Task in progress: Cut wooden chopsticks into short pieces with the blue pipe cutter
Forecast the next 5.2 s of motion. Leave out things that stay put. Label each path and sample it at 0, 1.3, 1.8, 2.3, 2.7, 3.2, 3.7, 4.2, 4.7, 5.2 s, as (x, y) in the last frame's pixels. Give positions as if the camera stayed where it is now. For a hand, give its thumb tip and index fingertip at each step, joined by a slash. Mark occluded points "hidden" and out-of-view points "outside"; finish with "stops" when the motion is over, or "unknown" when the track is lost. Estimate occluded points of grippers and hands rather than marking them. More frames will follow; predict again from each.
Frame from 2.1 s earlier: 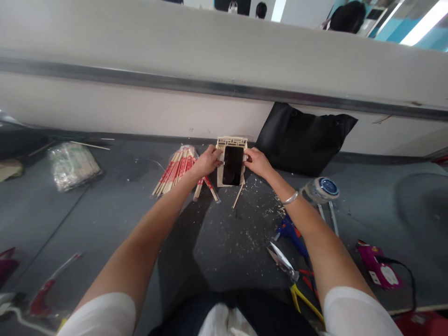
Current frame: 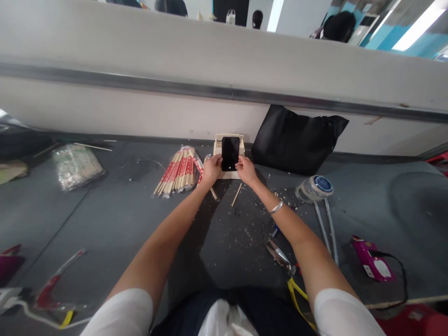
left hand: (219, 159)/(224, 161) (217, 160)/(222, 154) (216, 160)/(222, 156) (216, 171)/(220, 170) unknown
right hand: (237, 167)/(231, 160) (235, 167)/(231, 154) (235, 167)/(232, 155) (240, 179)/(236, 172) (237, 169)/(234, 165) (238, 167)/(232, 163) (237, 166)/(230, 157) stops

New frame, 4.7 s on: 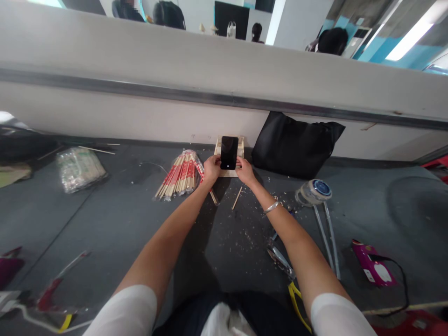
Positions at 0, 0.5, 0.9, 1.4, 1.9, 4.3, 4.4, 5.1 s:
left hand: (218, 163)/(223, 158) (217, 164)/(222, 159) (218, 165)/(223, 160) (218, 165)/(222, 160) (218, 164)/(222, 161) outside outside/(278, 323) (245, 233)/(242, 237)

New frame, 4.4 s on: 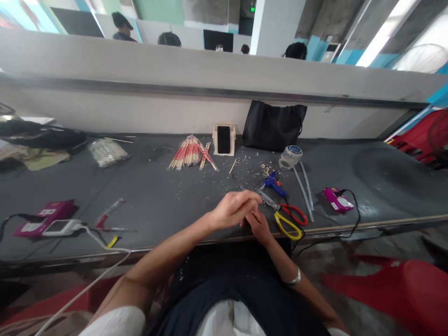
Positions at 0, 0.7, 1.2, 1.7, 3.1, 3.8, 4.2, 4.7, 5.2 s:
left hand: (255, 203)/(258, 207) (238, 182)/(236, 188) (239, 186)/(240, 193) (239, 186)/(240, 194) (215, 151)/(210, 143) (218, 152)/(207, 139) stops
right hand: (242, 210)/(243, 219) (235, 161)/(230, 160) (235, 155)/(225, 154) (233, 156)/(222, 156) (228, 154)/(228, 145) stops

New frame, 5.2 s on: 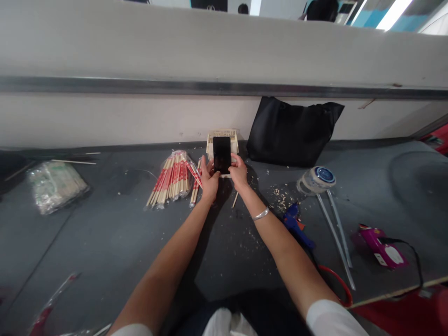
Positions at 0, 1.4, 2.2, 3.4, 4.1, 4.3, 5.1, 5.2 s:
right hand: (229, 170)/(228, 155) (231, 181)/(221, 177) (234, 175)/(224, 163) (234, 177)/(222, 167) (231, 172)/(220, 161) (230, 173)/(220, 162) (233, 175)/(221, 164) (240, 182)/(227, 171)

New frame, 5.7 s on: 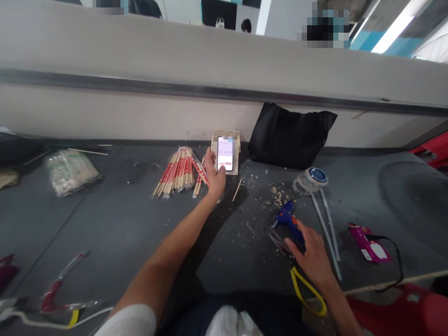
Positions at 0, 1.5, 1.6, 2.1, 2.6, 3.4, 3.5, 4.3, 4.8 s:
blue hot glue gun: (290, 222) (325, 174) stops
left hand: (224, 167)/(210, 146) (268, 248)/(280, 248) (267, 248)/(281, 248) (272, 247)/(280, 249) (263, 231)/(263, 242) (272, 229)/(259, 243) (271, 229)/(259, 243) (273, 231)/(260, 246) (275, 235)/(263, 249)
right hand: (287, 235)/(293, 218) (330, 183)/(329, 177) (329, 182)/(329, 177) (338, 214)/(336, 205) (263, 231)/(255, 223) (226, 179)/(229, 165) (225, 176)/(228, 164) (229, 173)/(231, 173) (231, 173)/(232, 178)

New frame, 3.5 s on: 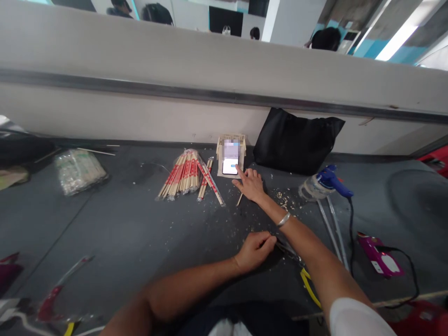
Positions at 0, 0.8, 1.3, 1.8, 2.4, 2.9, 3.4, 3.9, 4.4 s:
right hand: (230, 180)/(234, 167) (235, 177)/(236, 176) (236, 176)/(237, 181) (241, 160)/(239, 153) (236, 159)/(237, 149) (235, 159)/(238, 149) (233, 160)/(235, 149) (232, 160)/(235, 148) (239, 158)/(240, 159)

